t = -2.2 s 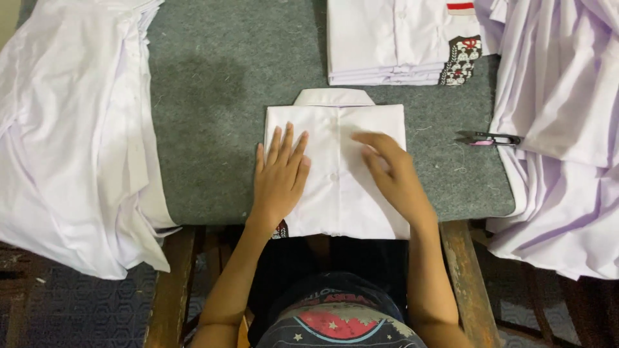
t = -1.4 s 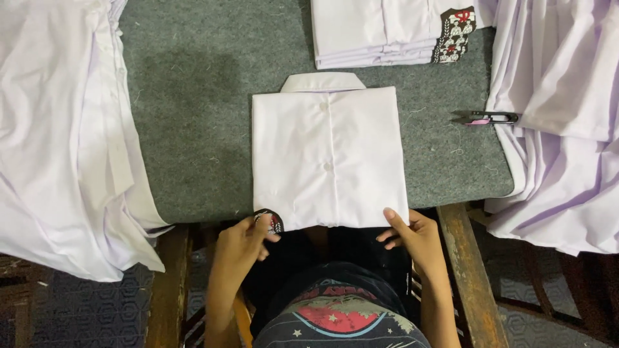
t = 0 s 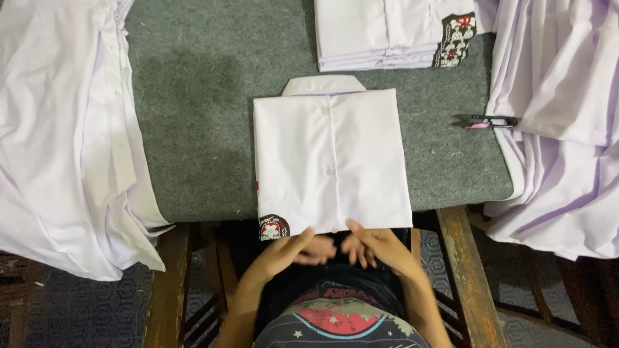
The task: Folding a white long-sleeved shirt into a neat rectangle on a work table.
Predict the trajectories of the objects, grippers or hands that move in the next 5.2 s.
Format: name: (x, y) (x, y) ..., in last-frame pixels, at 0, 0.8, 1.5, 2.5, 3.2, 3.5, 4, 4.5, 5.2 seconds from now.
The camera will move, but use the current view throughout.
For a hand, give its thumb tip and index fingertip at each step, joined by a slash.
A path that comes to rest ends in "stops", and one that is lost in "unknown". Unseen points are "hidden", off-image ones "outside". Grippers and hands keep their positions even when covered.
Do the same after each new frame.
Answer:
folded white collared shirt: (333, 159) (331, 159) (332, 159) (331, 158) (331, 160) (329, 158) (313, 162) (299, 128) (322, 154)
left hand: (314, 228)/(332, 247) (311, 141)/(304, 109) (322, 150)/(317, 119) (263, 149)/(257, 118) (246, 208)/(251, 199) (252, 215)/(263, 241) (276, 214)/(289, 206) (374, 166)/(358, 164) (395, 232)/(391, 202)
right hand: (350, 222)/(346, 251) (338, 127)/(345, 106) (325, 153)/(326, 122) (392, 151)/(402, 124) (388, 169)/(388, 137) (356, 173)/(352, 140) (349, 176)/(343, 141) (386, 158)/(354, 148) (399, 159)/(402, 140)

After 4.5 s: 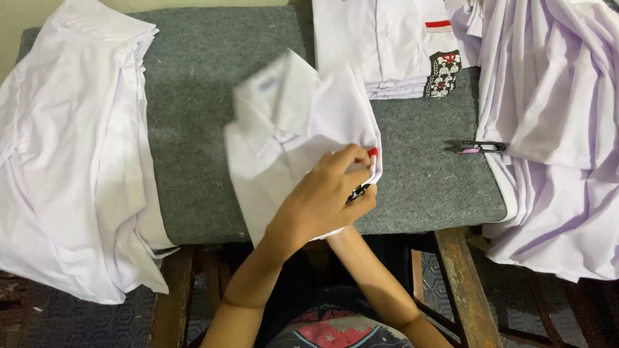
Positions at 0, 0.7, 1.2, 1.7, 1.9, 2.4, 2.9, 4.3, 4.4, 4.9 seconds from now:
folded white collared shirt: (302, 155) (323, 179) stops
left hand: (372, 190)/(357, 189) (395, 254)/(390, 224) (267, 193)/(252, 178) (268, 179)/(246, 161) (264, 147)/(245, 131) (254, 140)/(246, 125) (254, 143)/(249, 128) (312, 166)/(314, 139) (285, 152)/(287, 127) (260, 126)/(253, 131)
right hand: (384, 182)/(353, 172) (396, 183)/(399, 166) (377, 187)/(398, 178) (375, 180)/(396, 174) (380, 136)/(395, 145) (381, 133)/(389, 141) (382, 133)/(390, 141) (327, 172)/(326, 145) (323, 179)/(319, 150) (282, 193)/(277, 165)

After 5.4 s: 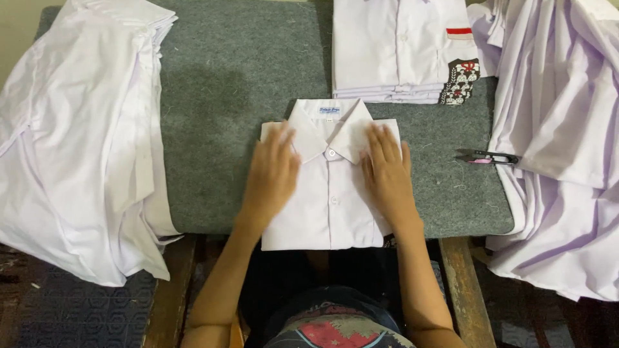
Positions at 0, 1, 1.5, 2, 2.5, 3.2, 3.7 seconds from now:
folded white collared shirt: (333, 178) (335, 177) (336, 176) (335, 179) (333, 182) (345, 163) (414, 6)
left hand: (295, 154)/(296, 132) (329, 200)/(327, 168) (323, 259)/(330, 213) (265, 194)/(256, 177) (267, 162)/(261, 173) (281, 141)/(277, 155) outside
right hand: (364, 155)/(367, 130) (345, 200)/(347, 172) (344, 248)/(339, 219) (387, 206)/(385, 197) (398, 162)/(402, 163) (414, 147)/(411, 155) outside

